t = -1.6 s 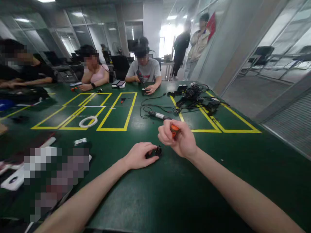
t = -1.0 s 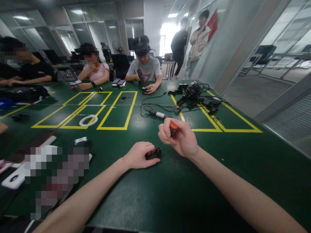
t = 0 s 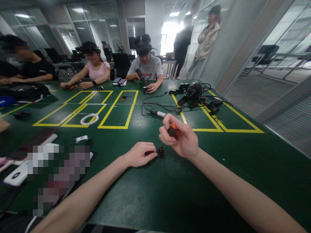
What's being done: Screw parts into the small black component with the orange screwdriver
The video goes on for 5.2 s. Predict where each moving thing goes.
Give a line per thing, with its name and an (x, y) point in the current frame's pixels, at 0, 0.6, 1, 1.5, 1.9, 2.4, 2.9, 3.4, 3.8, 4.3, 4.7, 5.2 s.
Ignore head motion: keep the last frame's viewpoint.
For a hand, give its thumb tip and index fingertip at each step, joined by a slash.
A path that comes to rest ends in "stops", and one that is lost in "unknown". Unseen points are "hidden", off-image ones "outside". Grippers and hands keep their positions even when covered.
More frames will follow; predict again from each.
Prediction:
left hand: (138, 156)/(134, 161) (141, 159)/(141, 155) (137, 154)/(142, 153) stops
right hand: (154, 122)/(150, 132) (155, 119)/(149, 133) (153, 118)/(150, 136) (153, 119)/(150, 134) (157, 118)/(151, 129) (157, 120)/(149, 134) (137, 140)/(146, 142) (146, 146)/(144, 141) (144, 147)/(145, 144) (144, 148)/(146, 144) (146, 148)/(146, 143) (146, 148)/(146, 143)

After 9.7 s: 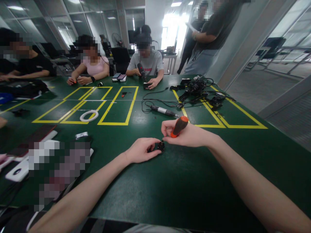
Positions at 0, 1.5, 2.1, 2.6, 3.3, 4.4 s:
orange and black screwdriver: (177, 129) (177, 129) (171, 131) (170, 132) (179, 137) (175, 135)
right hand: (145, 144)/(147, 140) (143, 144)/(148, 140) (143, 148)/(149, 143) (145, 148)/(141, 142) (146, 147)/(149, 145) (147, 145)/(148, 146)

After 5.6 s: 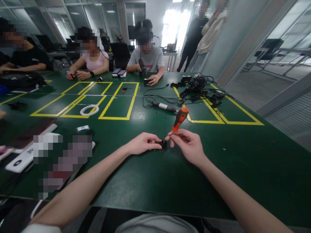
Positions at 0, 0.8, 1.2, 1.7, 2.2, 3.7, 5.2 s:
orange and black screwdriver: (178, 124) (178, 122) (184, 126) (180, 128) (181, 127) (179, 128) (177, 125)
left hand: (144, 151)/(142, 150) (143, 153)/(145, 145) stops
right hand: (150, 138)/(149, 138) (152, 135)/(150, 135) (151, 136)/(156, 140) (147, 141)/(153, 140) (151, 137)/(152, 137) (152, 137)/(151, 140) (153, 136)/(150, 140)

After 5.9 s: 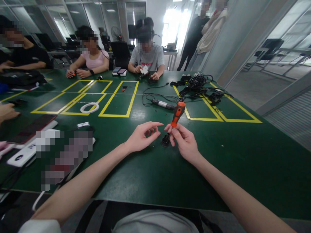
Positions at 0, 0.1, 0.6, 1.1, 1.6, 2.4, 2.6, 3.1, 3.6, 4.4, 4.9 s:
orange and black screwdriver: (176, 118) (177, 119) (176, 122) (169, 121) (164, 122) (172, 111) (174, 112) (166, 119) (155, 129) (145, 140) (149, 141)
small black component: (166, 139) (166, 140) (167, 142) (167, 141) (167, 143) (173, 143) (176, 142) (166, 140) (166, 141) (167, 137) (170, 139)
left hand: (139, 135)/(144, 128) (141, 133)/(146, 121) (160, 128)/(177, 108) (151, 128)/(171, 115) (146, 124)/(165, 116) (149, 124)/(163, 120) (154, 124)/(164, 122) (154, 121)/(167, 110) (157, 117)/(172, 117) (141, 136)/(141, 130) (147, 136)/(146, 131)
right hand: (152, 130)/(149, 135) (152, 130)/(148, 135) (154, 136)/(150, 134) (143, 149)/(142, 146) (141, 151)/(145, 145) (144, 151)/(146, 147) (145, 150)/(144, 145) (144, 150)/(146, 144) (144, 149)/(144, 144) (147, 142)/(147, 140) (151, 138)/(147, 139)

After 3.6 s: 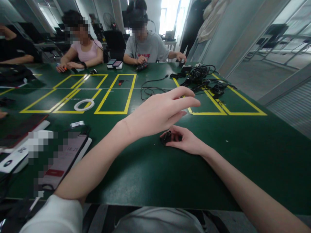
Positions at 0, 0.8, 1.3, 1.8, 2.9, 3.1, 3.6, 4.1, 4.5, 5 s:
orange and black screwdriver: (158, 126) (145, 137) (151, 138) (151, 137) (148, 139) (160, 142) (161, 114) (158, 111) (157, 110) (163, 110)
small black component: (168, 137) (169, 133) (173, 136) (173, 136) (173, 140) (173, 136) (165, 138) (168, 131) (165, 131) (170, 136)
left hand: (160, 112)/(177, 112) (142, 133)/(142, 126) (148, 133)/(147, 128) (146, 133)/(147, 127) (140, 135)/(142, 128) (154, 139)/(154, 135) (156, 102)/(151, 100) (152, 99)/(148, 98) (151, 101)/(147, 100) (158, 103)/(155, 101)
right hand: (145, 147)/(145, 140) (148, 140)/(148, 137) (152, 136)/(148, 136) (153, 136)/(148, 136) (146, 150)/(145, 143) (143, 148)/(147, 138) (143, 146)/(147, 141) (145, 138)/(146, 130) (146, 138)/(144, 130) (143, 143)/(143, 131)

